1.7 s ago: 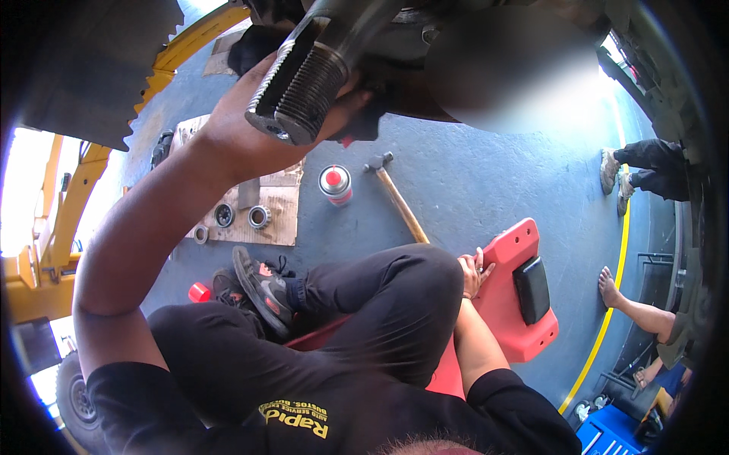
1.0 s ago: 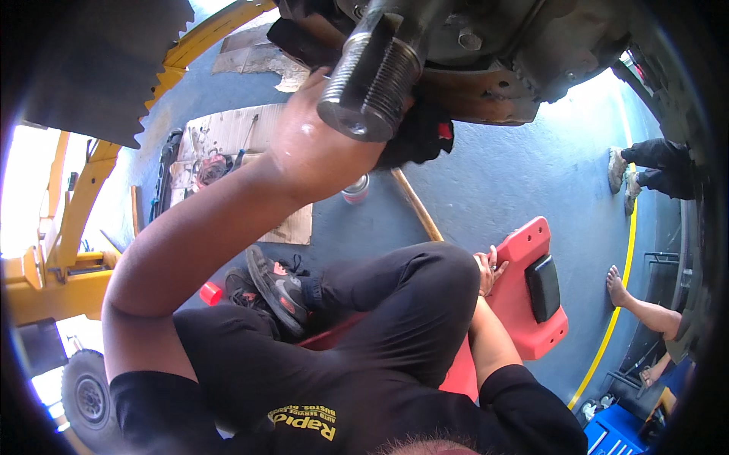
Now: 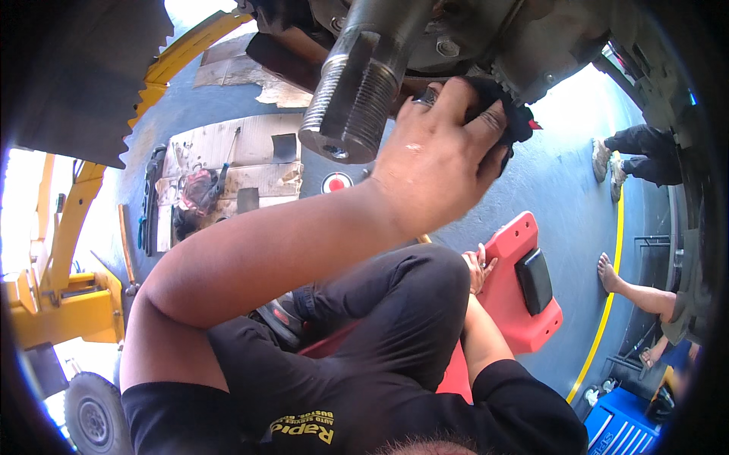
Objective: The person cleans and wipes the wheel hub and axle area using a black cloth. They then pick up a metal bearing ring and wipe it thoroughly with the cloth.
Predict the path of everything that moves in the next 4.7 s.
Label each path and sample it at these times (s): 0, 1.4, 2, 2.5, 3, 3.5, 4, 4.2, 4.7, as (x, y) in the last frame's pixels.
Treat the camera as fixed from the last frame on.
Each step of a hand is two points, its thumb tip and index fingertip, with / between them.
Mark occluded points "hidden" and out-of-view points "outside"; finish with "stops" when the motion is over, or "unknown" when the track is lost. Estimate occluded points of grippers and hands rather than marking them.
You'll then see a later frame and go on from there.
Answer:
black cloth rag: (501, 116) (235, 126) (248, 180) (264, 172) stops
shiny metal bearing ring: (202, 249) (202, 249) (202, 249) (202, 249) (202, 249) (204, 238) (211, 212) (168, 224) (160, 251)
left hand: (489, 147)/(500, 113) (298, 110)/(298, 95) (236, 165)/(252, 155) (229, 242)/(225, 222) (202, 233)/(201, 227) (213, 258)/(203, 235) (184, 234)/(225, 183) (137, 233)/(182, 160) (130, 253)/(170, 159)
right hand: (458, 261)/(459, 260) (463, 263)/(463, 259) (464, 260)/(466, 253) (469, 262)/(471, 256) (474, 261)/(475, 255) (463, 261)/(465, 258) (467, 262)/(471, 256) (469, 256)/(473, 251) (464, 251)/(468, 246)

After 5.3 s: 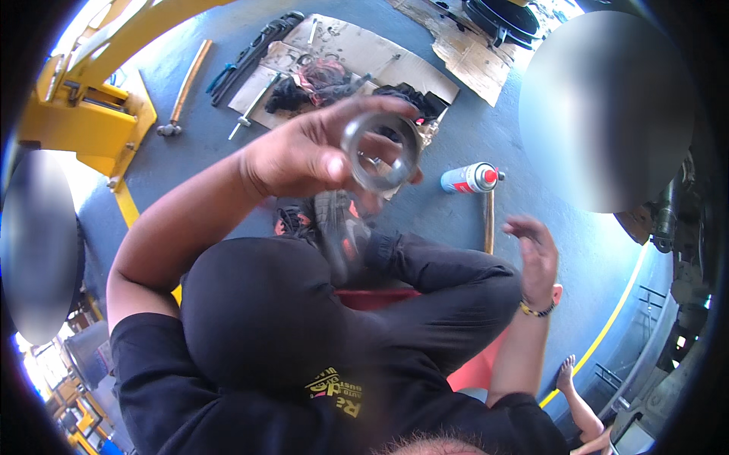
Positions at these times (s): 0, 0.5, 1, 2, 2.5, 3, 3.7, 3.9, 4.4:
shiny metal bearing ring: (380, 151) (292, 186) (259, 227) (262, 100) (241, 127) (263, 137) (289, 186) (295, 192) (279, 177)
black sandpaper piece: (435, 105) (435, 105) (435, 105) (435, 105) (443, 104) (443, 96) (405, 210) (397, 232) (365, 201)
left hand: (338, 163)/(413, 111) (313, 251)/(401, 136) (320, 165)/(412, 185) (256, 111)/(260, 67) (231, 149)/(249, 102) (242, 160)/(285, 106) (305, 245)/(340, 140) (308, 252)/(347, 149) (300, 224)/(328, 131)
right hand: (521, 243)/(518, 220) (367, 207)/(386, 151) (466, 132)/(462, 132) (396, 148)/(397, 143) (446, 110)/(463, 116) (461, 100)/(464, 95) (415, 204)/(403, 189) (432, 226)/(396, 198) (373, 228)/(364, 160)

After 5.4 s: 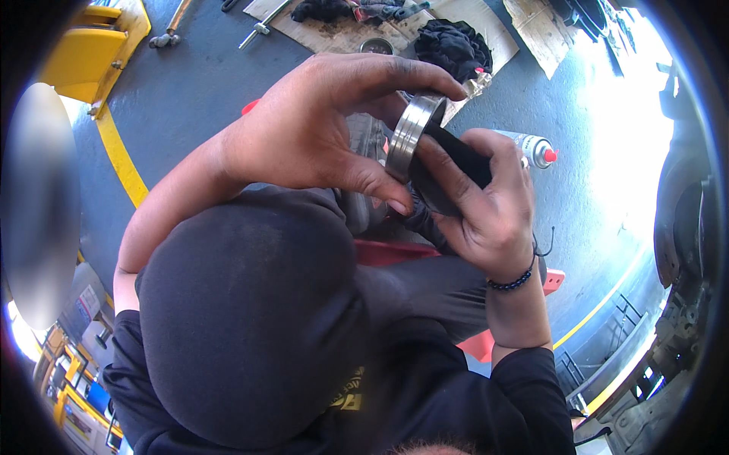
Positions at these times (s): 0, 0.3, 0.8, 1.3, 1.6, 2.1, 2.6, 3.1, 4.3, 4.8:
shiny metal bearing ring: (415, 136) (400, 134) (411, 150) (408, 142) (412, 144) (434, 137) (434, 121) (385, 93) (396, 101) (392, 105)
black sandpaper piece: (450, 168) (455, 157) (458, 173) (463, 164) (466, 166) (468, 181) (496, 153) (450, 140) (432, 140) (408, 139)
left hand: (384, 209)/(447, 90) (384, 206)/(439, 86) (384, 226)/(453, 105) (392, 210)/(452, 93) (383, 222)/(449, 93) (399, 240)/(466, 96) (424, 121)/(474, 84) outside/(449, 60) (385, 52)/(434, 83) (389, 39)/(432, 81)
right hand: (438, 200)/(417, 145) (441, 201)/(416, 152) (458, 201)/(424, 158) (467, 199)/(428, 159) (474, 204)/(429, 165) (480, 217)/(442, 178) (501, 187)/(460, 140) (433, 168)/(418, 110) (415, 173)/(389, 122) (416, 171)/(382, 127)

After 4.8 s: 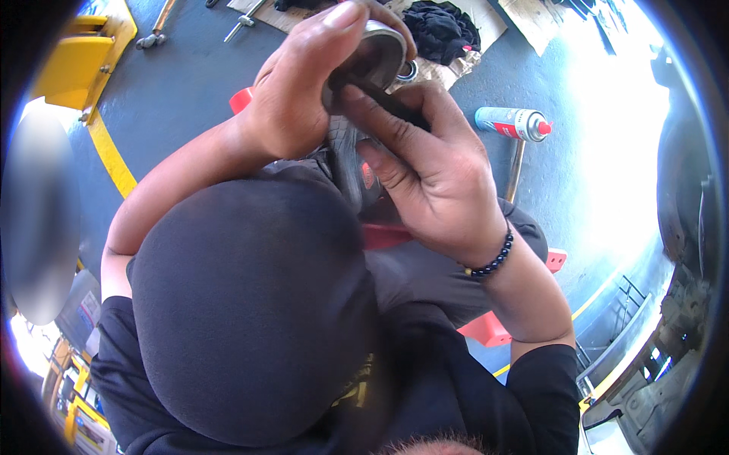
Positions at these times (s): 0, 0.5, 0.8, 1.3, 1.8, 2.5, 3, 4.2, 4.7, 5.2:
shiny metal bearing ring: (367, 65) (381, 53) (374, 48) (367, 58) (377, 73) (388, 76) (390, 42) (378, 45) (383, 45) (373, 69)
black sandpaper piece: (390, 105) (385, 107) (383, 124) (406, 82) (409, 106) (438, 100) (399, 111) (396, 137) (410, 142) (422, 87)
left hand: outside/(409, 44) outside/(411, 28) outside/(406, 33) (352, 11)/(392, 33) (367, 69)/(389, 23) (391, 37)/(419, 30) (385, 8)/(400, 31) (348, 17)/(403, 24) (352, 14)/(404, 14) (363, 7)/(407, 30)
right hand: (402, 139)/(362, 92) (384, 142)/(355, 88) (367, 153)/(350, 91) (416, 94)/(380, 57) (413, 131)/(376, 83) (433, 132)/(400, 81) (384, 114)/(366, 90) (364, 152)/(344, 105) (404, 137)/(375, 101) (440, 112)/(404, 73)

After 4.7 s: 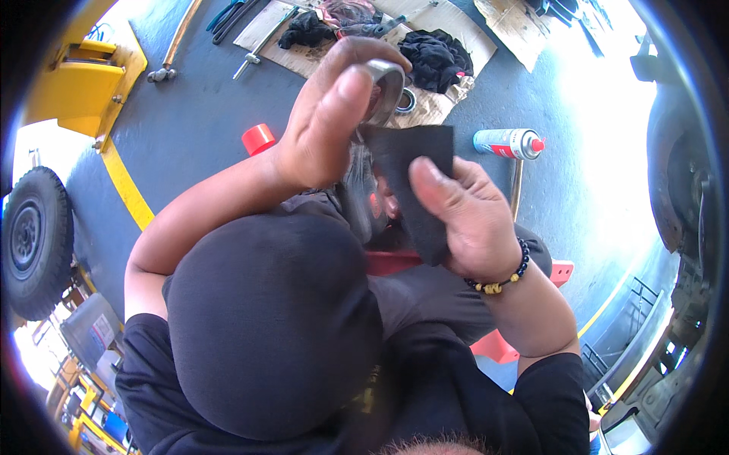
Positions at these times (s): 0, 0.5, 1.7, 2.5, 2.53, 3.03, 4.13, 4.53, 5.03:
shiny metal bearing ring: (382, 93) (374, 113) (387, 91) (402, 116) (403, 117) (401, 111) (390, 142) (389, 144) (405, 99)
black sandpaper piece: (410, 180) (418, 126) (489, 148) (429, 186) (432, 188) (424, 178) (446, 139) (438, 153) (439, 171)
left hand: (353, 69)/(398, 59) (362, 56)/(402, 73) (331, 35)/(403, 42) (407, 145)/(425, 81) (410, 151)/(429, 82) (412, 158)/(420, 74) (416, 86)/(410, 146) (417, 91)/(414, 142) (414, 121)/(415, 82)
right hand: (404, 176)/(378, 144) (436, 146)/(402, 114) (467, 154)/(461, 115) (445, 196)/(400, 146) (440, 208)/(397, 155) (424, 195)/(396, 141) (456, 138)/(425, 117) (454, 160)/(415, 129) (437, 148)/(407, 134)

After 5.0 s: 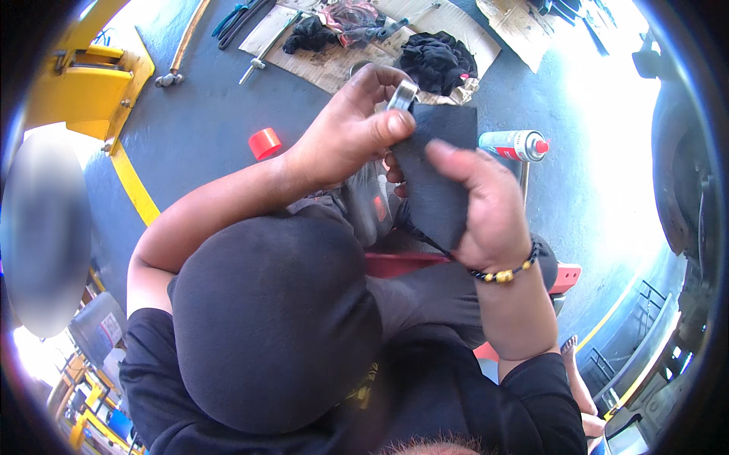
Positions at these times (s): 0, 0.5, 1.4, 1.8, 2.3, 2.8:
shiny metal bearing ring: (401, 102) (372, 85) (379, 149) (384, 141) (400, 151) (422, 141)
black sandpaper piece: (436, 173) (433, 123) stops
left hand: (407, 124)/(412, 86) (350, 104)/(377, 30) (362, 202)/(401, 87) (359, 218)/(407, 66) (377, 175)/(435, 121) (391, 185)/(411, 75)
right hand: (434, 150)/(405, 137) (464, 101)/(490, 97) (392, 130)/(408, 128) (454, 162)/(414, 137) (466, 233)/(402, 154) (459, 170)/(444, 143)

